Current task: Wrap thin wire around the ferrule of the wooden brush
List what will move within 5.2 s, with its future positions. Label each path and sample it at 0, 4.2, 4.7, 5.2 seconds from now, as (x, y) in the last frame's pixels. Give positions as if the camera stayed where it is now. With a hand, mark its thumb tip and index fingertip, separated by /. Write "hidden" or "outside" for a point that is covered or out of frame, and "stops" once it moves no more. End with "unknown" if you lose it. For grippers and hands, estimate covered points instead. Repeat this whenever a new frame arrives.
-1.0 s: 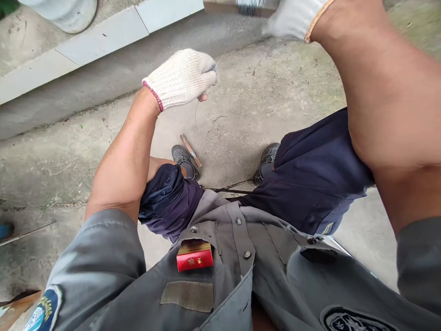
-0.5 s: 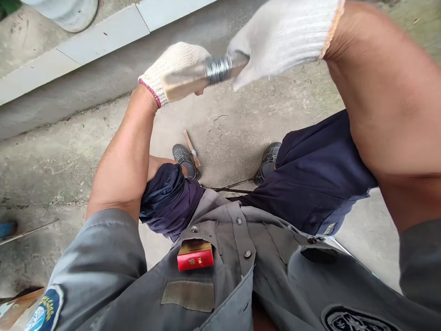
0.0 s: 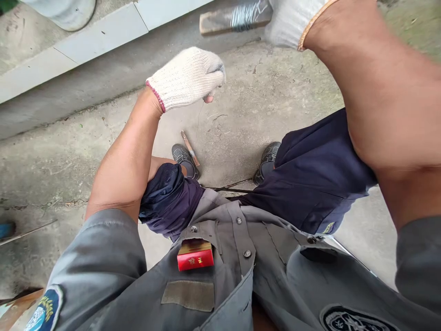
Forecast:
long wooden stick with wire coil: hidden (248, 61) (271, 53) (247, 42)
left hand: (219, 78)/(219, 95) (211, 77)/(210, 88) (215, 71)/(216, 88) (225, 77)/(222, 89)

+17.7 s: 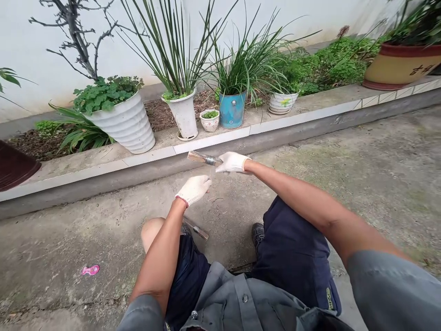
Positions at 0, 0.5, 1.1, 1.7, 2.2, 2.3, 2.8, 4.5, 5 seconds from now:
long wooden stick with wire coil: (219, 163) (225, 183) (228, 160) (233, 160) (238, 160) (236, 162) (228, 168) hidden (229, 158)
short wooden stick with wire coil: (196, 228) (197, 224) (199, 216) (200, 214) (203, 210) (202, 211) (203, 217) stops
left hand: (209, 182)/(208, 189) (206, 182)/(201, 185) (215, 175)/(212, 182) (215, 178)/(209, 183) (220, 176)/(217, 183) (217, 174)/(214, 181) (215, 176)/(210, 182) (214, 180)/(207, 185) (216, 177)/(209, 186)
right hand: (216, 173)/(220, 170) (224, 190)/(228, 186) (221, 168)/(226, 164) unknown

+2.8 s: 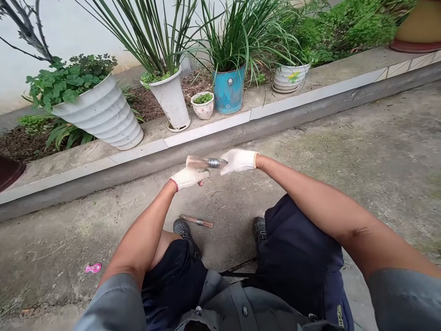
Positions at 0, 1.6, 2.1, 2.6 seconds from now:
long wooden stick with wire coil: (225, 164) hidden (226, 152) (233, 184)

